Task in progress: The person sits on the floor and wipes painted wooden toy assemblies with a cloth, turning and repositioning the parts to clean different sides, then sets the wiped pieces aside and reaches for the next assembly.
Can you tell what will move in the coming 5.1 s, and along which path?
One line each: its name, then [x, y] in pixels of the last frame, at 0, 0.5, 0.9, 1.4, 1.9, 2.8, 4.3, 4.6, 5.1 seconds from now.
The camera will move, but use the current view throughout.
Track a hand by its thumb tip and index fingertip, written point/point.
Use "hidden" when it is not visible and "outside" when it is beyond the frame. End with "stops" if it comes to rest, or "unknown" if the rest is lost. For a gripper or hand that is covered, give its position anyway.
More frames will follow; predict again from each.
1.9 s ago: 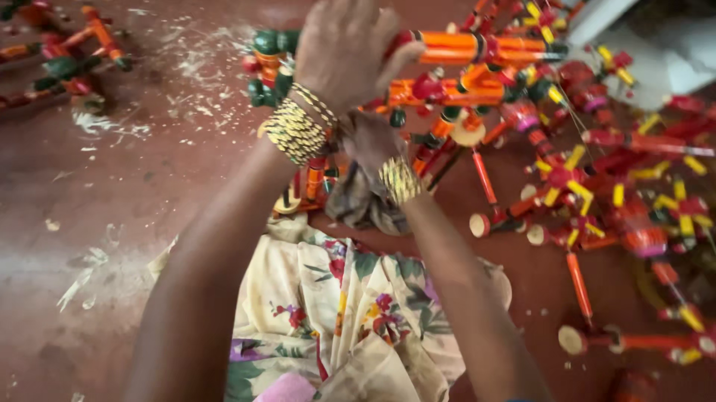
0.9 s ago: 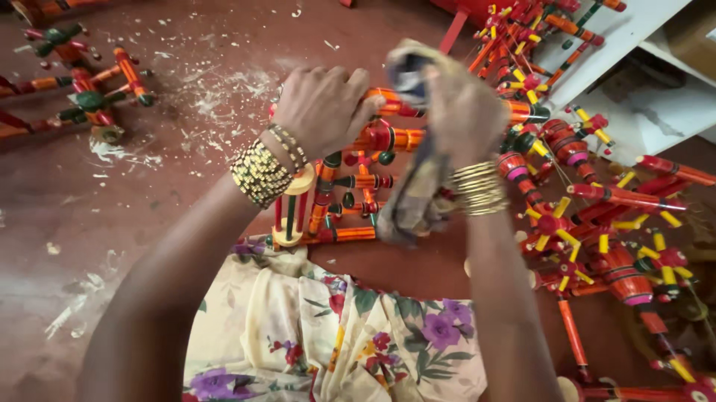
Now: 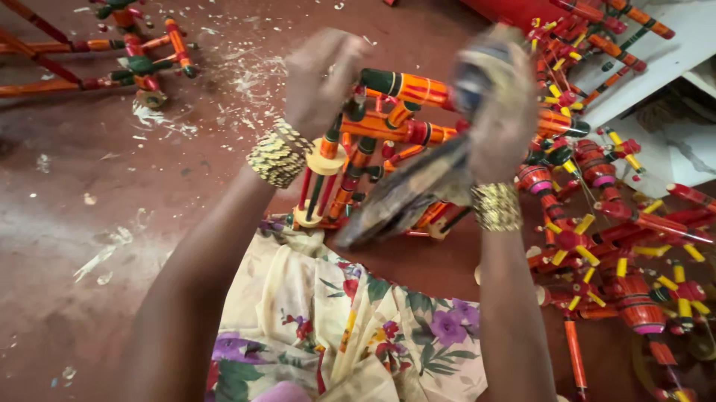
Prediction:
grey and blue patterned cloth: [442, 162] [359, 192] [425, 200] [394, 198] [393, 203] [369, 231] [414, 221] [472, 216] [421, 281]
orange, red and green wooden toy walker: [403, 140] [428, 141] [418, 143] [417, 137] [415, 135] [420, 138] [420, 133] stops
left hand: [352, 49]/[357, 55] [342, 118]/[336, 104] [354, 127]/[345, 105] [360, 122]/[351, 95] [356, 121]/[338, 94] [348, 101]/[344, 91] [336, 98]/[327, 78] [340, 99]/[344, 70] [343, 99]/[346, 75]
right hand: [493, 91]/[507, 61] [364, 153]/[380, 132] [450, 153]/[464, 133] [428, 122]/[439, 119] [429, 131]/[437, 120] [413, 201]/[409, 183] [457, 199]/[469, 183] [510, 196]/[514, 180] [521, 258]/[525, 233]

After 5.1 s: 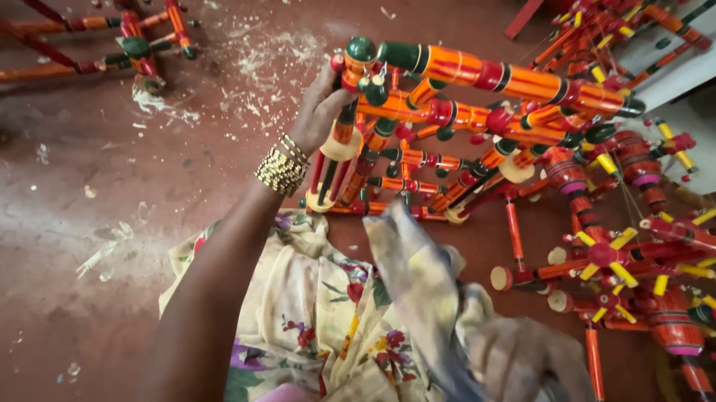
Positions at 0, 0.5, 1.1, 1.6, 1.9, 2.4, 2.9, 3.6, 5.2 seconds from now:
grey and blue patterned cloth: [431, 296] [417, 301] [387, 210] [397, 201] [577, 232] [532, 185] [349, 222] [502, 133] [397, 248]
orange, red and green wooden toy walker: [439, 128] [438, 126] [438, 124] [439, 123] [446, 126] [442, 120] [452, 123] [441, 120] hidden
left hand: [351, 90]/[356, 62] [351, 93]/[358, 62] [350, 91]/[356, 60] [331, 82]/[337, 44] [403, 70]/[397, 17] [447, 69]/[429, 52] [448, 66]/[430, 52] [442, 61]/[437, 44] unknown
right hand: [546, 280]/[553, 250] [510, 268]/[503, 250] [430, 198]/[428, 173] [401, 197]/[410, 166] [620, 231]/[686, 227] [591, 237]/[600, 202] [397, 224]/[397, 201] [584, 72]/[592, 45] [339, 251]/[336, 222]

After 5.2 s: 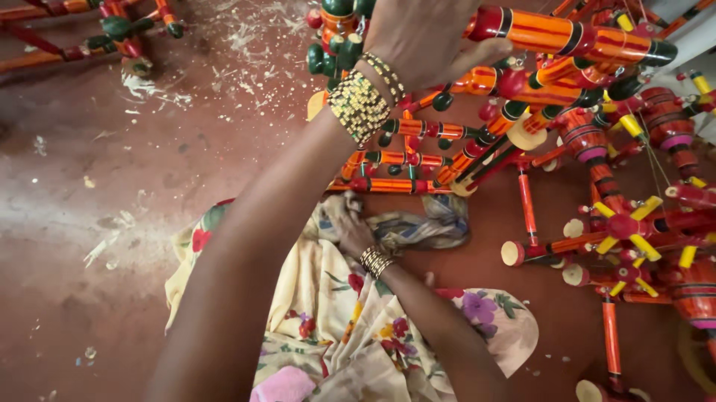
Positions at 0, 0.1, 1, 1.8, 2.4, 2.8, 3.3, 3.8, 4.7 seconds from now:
grey and blue patterned cloth: [403, 226] [399, 224] [388, 203] [349, 197] [410, 193] [422, 196] [462, 183] [399, 217] [427, 216]
orange, red and green wooden toy walker: hidden [454, 100] [451, 100] [449, 93] [443, 93] [443, 113] [420, 100] [431, 76] [429, 90]
right hand: [344, 231]/[340, 201] [341, 231]/[337, 201] [342, 196]/[348, 163] [346, 201]/[347, 175] [428, 152]/[434, 109] [423, 193]/[429, 167] [451, 162]/[503, 139] [405, 195]/[414, 169] [487, 175]/[494, 159]

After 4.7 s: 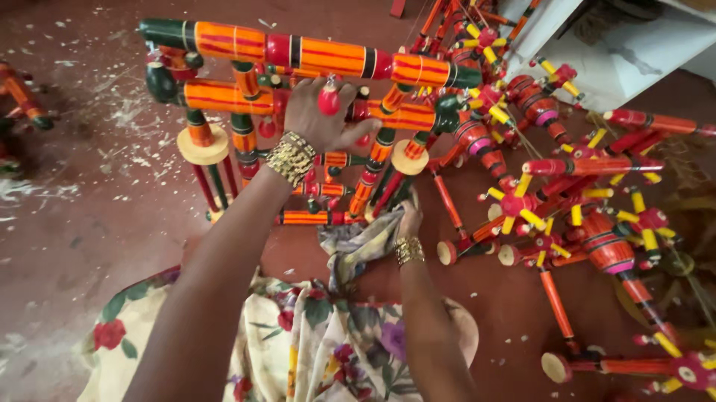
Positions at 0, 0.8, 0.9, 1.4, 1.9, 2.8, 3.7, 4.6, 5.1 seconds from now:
grey and blue patterned cloth: [360, 240] [361, 210] [361, 216] [306, 224] [274, 163] [218, 114] [294, 199] [292, 230] [260, 230]
orange, red and green wooden toy walker: [313, 125] [311, 139] [320, 133] [324, 125] [328, 119] [334, 122] [329, 119] [323, 121] [324, 140]
left hand: [377, 126]/[348, 92] [382, 144]/[356, 99] [383, 134]/[358, 95] [306, 223]/[296, 195] [335, 170]/[352, 122] [232, 136]/[217, 106] [290, 221]/[285, 190] [316, 233]/[316, 214] [310, 185]/[310, 168]
right hand: [403, 186]/[405, 170] [343, 220]/[355, 214] [341, 229]/[349, 219] [314, 252]/[307, 218] [388, 181]/[415, 156] [394, 177]/[430, 161] [392, 179]/[426, 164] [393, 186]/[429, 173] [395, 202]/[428, 180]

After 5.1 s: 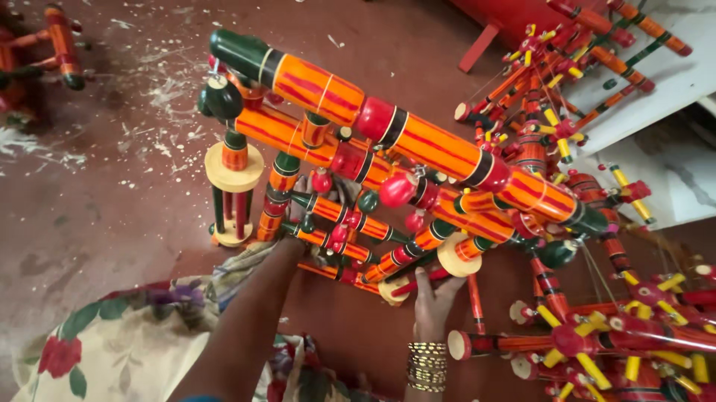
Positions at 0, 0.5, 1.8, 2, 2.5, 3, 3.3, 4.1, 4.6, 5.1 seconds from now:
grey and blue patterned cloth: [263, 251] [252, 267] [269, 261] [263, 258] [204, 223] [218, 243] [339, 281] [364, 301] [313, 258] [267, 217]
orange, red and green wooden toy walker: [364, 184] [360, 195] [373, 172] [375, 164] [379, 162] [377, 161] [376, 153] [372, 172] [379, 169] [382, 190]
left hand: [330, 218]/[335, 200] [323, 249]/[329, 232] [324, 275]/[327, 256] [304, 276]/[308, 255] [212, 239]/[209, 219] [241, 260]/[221, 223] [342, 276]/[348, 258] [258, 168]/[232, 144] [267, 166]/[261, 139] [268, 181]/[264, 139]
right hand: [418, 271]/[460, 257] [422, 277]/[458, 264] [425, 261]/[467, 242] [425, 257]/[462, 232] [424, 254]/[462, 231] [425, 249]/[460, 227] [423, 251]/[460, 229] [397, 267]/[403, 252] [344, 234]/[365, 211] [277, 230]/[298, 198]

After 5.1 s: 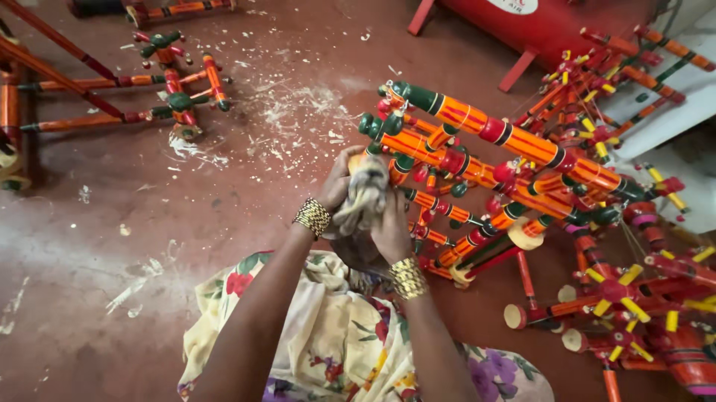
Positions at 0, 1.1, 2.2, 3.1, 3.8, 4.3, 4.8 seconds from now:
grey and blue patterned cloth: [364, 201] [383, 236] [363, 235] [309, 213] [342, 211] [371, 231] [458, 217]
left hand: [373, 171]/[368, 141] [370, 176]/[368, 141] [366, 176]/[367, 143] [306, 168]/[310, 157] [335, 194]/[355, 168] [395, 235]/[408, 206] [515, 109]/[494, 104]
right hand: [371, 211]/[387, 187] [405, 207]/[421, 191] [379, 169]/[380, 161] [358, 192]/[386, 159] [354, 189]/[387, 147] [406, 234]/[424, 207] [423, 183]/[446, 157]

